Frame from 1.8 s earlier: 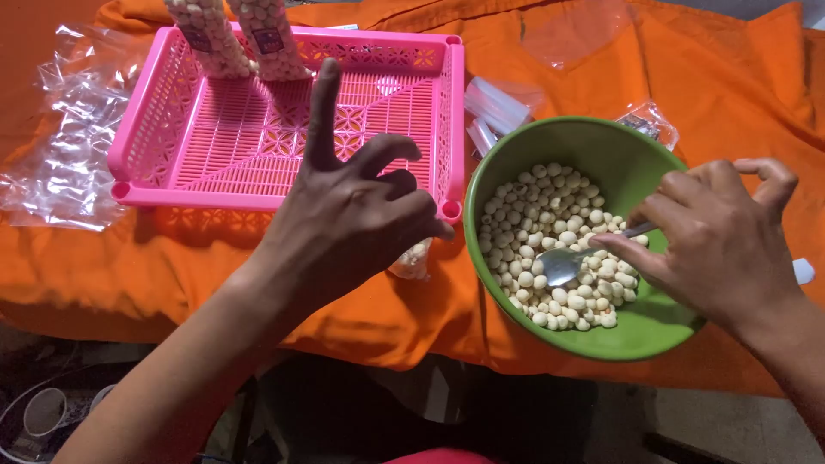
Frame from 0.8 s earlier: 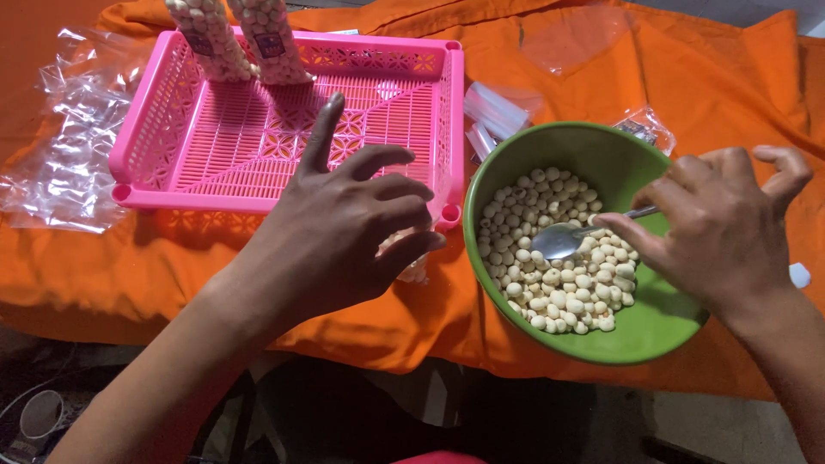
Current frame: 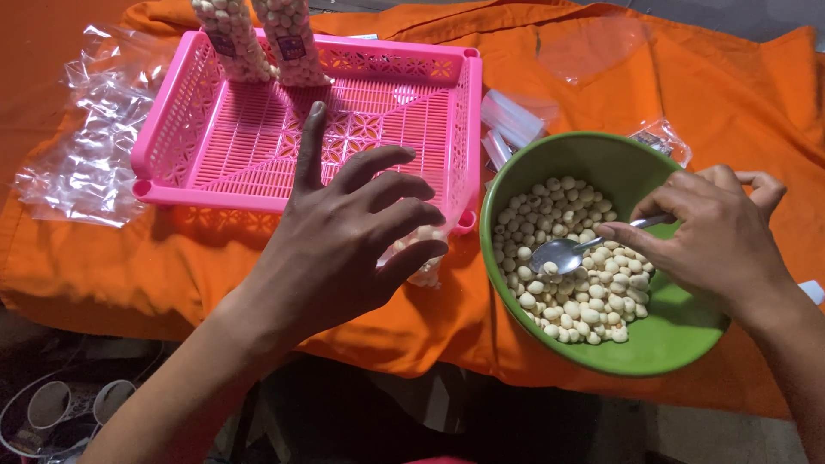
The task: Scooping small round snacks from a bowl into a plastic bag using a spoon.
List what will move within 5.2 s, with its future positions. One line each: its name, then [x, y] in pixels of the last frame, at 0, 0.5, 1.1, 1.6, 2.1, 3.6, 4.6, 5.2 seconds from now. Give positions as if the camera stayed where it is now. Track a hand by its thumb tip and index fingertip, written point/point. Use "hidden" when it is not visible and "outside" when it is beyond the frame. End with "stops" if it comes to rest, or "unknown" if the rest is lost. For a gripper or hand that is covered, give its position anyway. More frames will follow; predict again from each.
metal spoon: [588, 245] [578, 254] [579, 255] [590, 194] [523, 145] [574, 266] [603, 209] [541, 125]
open clear plastic bag of snacks: [418, 245] [428, 260] [423, 237] stops
left hand: [445, 245]/[431, 228] [450, 234]/[443, 237] [450, 258]/[425, 172] [434, 294]/[385, 229] [436, 290]/[387, 227] [433, 289]/[391, 222] [433, 292]/[397, 227] [429, 293]/[396, 227]
right hand: [604, 242]/[642, 228] [588, 249]/[624, 235] [595, 253]/[630, 238] [615, 180]/[659, 166] [525, 117]/[587, 104] [578, 264]/[618, 238] [627, 192]/[665, 183] [543, 113]/[615, 105]

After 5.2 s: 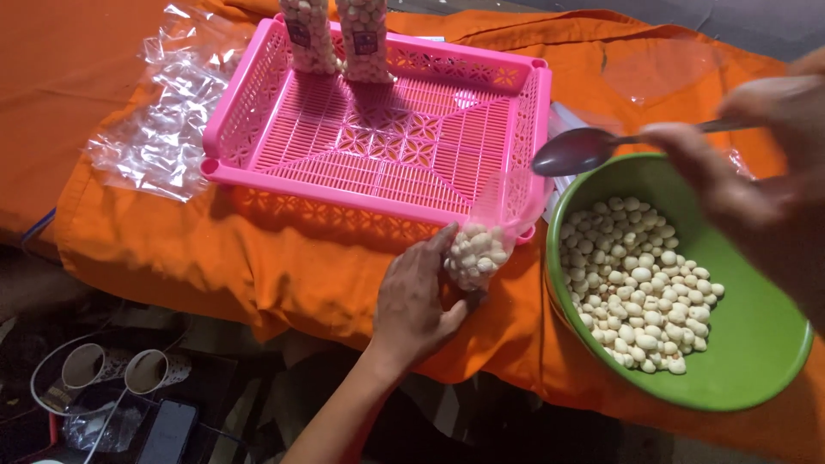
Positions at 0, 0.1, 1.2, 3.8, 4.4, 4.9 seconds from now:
metal spoon: [625, 140] [628, 160] [657, 345] [707, 315] [646, 351] [666, 345]
open clear plastic bag of snacks: [483, 242] [482, 245] [500, 271] [527, 291] stops
left hand: [475, 298]/[452, 228] [480, 296]/[453, 227] [534, 309]/[491, 223] [556, 349]/[502, 237] stops

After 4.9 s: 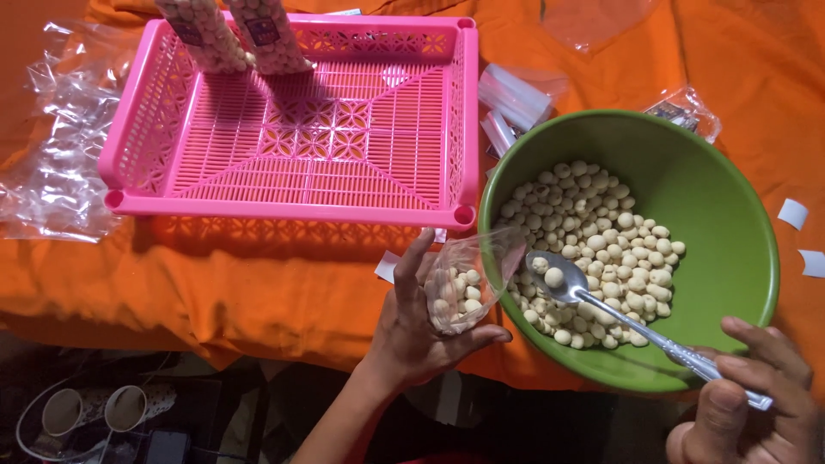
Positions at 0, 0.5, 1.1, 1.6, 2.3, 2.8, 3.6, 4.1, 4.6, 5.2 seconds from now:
metal spoon: [621, 317] [614, 282] [586, 314] [591, 329] [614, 291] [577, 300] [606, 300] [574, 310] [591, 314] [583, 309]
open clear plastic bag of snacks: [464, 285] [461, 285] [464, 283] [467, 281] [463, 284] [458, 283] [450, 275] [451, 273] [469, 281] [461, 271]
left hand: [503, 339]/[430, 234] [501, 340]/[430, 231] [505, 335]/[432, 230] [505, 335]/[433, 231] [501, 337]/[429, 232] [500, 336]/[428, 232] [485, 316]/[387, 228] [479, 323]/[435, 220] [504, 321]/[454, 237] [499, 317]/[448, 235]
right hand: [730, 381]/[736, 369] [790, 394]/[771, 321] [650, 372]/[659, 356] [679, 389]/[676, 381] [750, 461]/[750, 409] [631, 442]/[650, 427] [660, 351]/[674, 340] [634, 380]/[631, 357] [673, 380]/[672, 361] [648, 366]/[645, 347]

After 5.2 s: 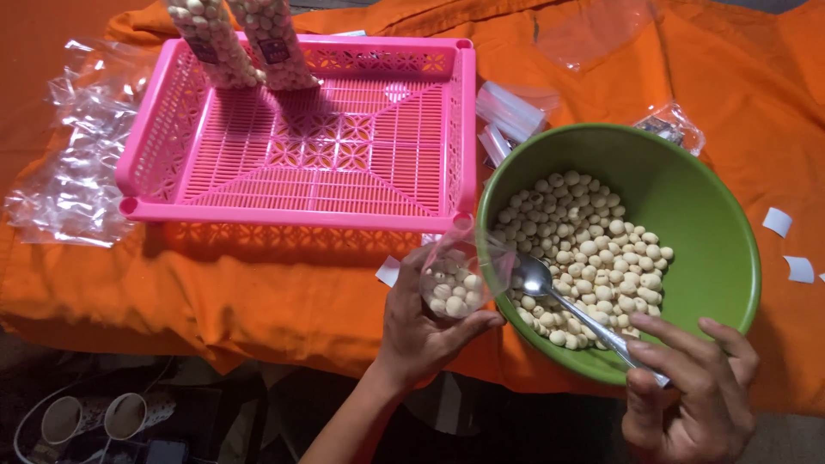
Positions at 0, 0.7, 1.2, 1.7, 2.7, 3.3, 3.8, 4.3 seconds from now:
metal spoon: [577, 313] [589, 324] [628, 289] [648, 286] [587, 314] [599, 292] [589, 298] [580, 314]
left hand: [497, 320]/[448, 242] [497, 324]/[449, 248] [494, 325]/[446, 246] [488, 319]/[445, 248] stops
right hand: [640, 366]/[637, 349] [669, 383]/[662, 364] [801, 432]/[763, 405] [740, 372]/[762, 347] [692, 377]/[677, 358] [676, 410]/[713, 388] [662, 356]/[659, 340] [660, 371]/[648, 355]

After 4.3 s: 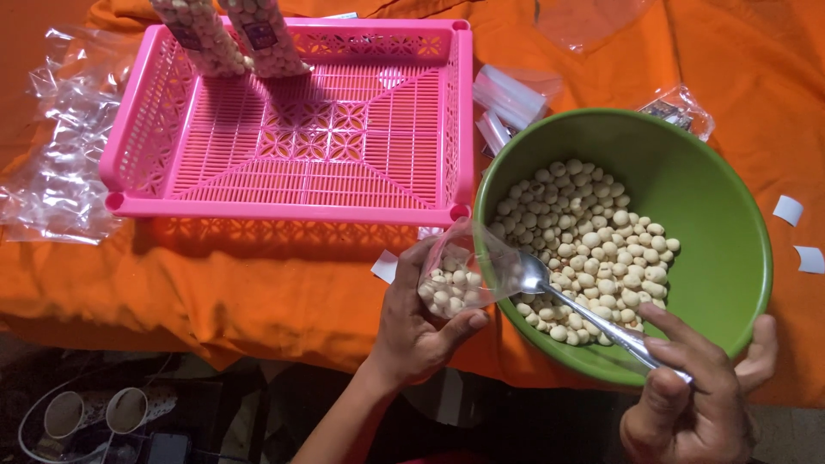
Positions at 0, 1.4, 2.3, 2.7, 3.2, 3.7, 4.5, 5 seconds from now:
metal spoon: [583, 311] [630, 285] [576, 322] [611, 300] [631, 279] [622, 280] [577, 318] [637, 288]
right hand: [667, 372]/[653, 353] [718, 418]/[750, 392] [655, 395]/[639, 373] [727, 377]/[708, 352] [755, 422]/[751, 409] [702, 375]/[715, 348] [662, 389]/[662, 374] [810, 428]/[780, 359]

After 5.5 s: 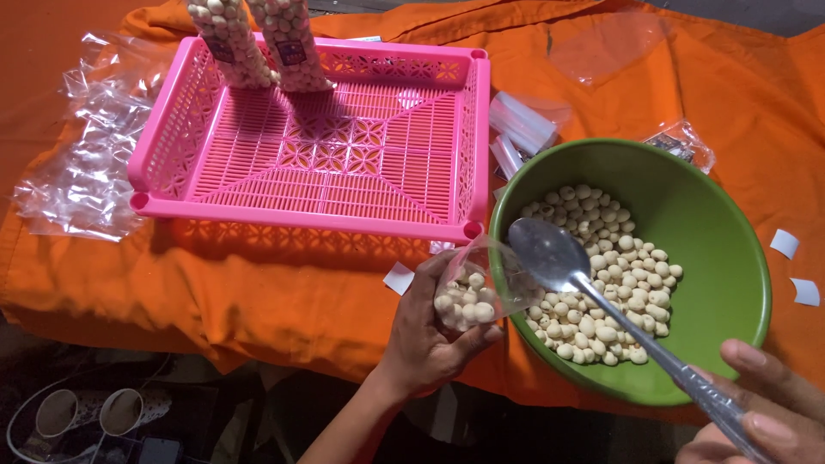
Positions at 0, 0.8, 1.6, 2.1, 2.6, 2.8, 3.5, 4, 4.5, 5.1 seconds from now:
metal spoon: [614, 313] [588, 345] [617, 325] [630, 307] [635, 306] [605, 326] [592, 342] [621, 319] [610, 318] [599, 333]
right hand: [762, 428]/[721, 355] [649, 415]/[634, 389] [721, 396]/[707, 374] outside/[767, 413] [742, 406]/[722, 373] [668, 371]/[666, 362] [658, 399]/[660, 390] [719, 389]/[722, 372] [712, 463]/[745, 400] [655, 389]/[650, 370]

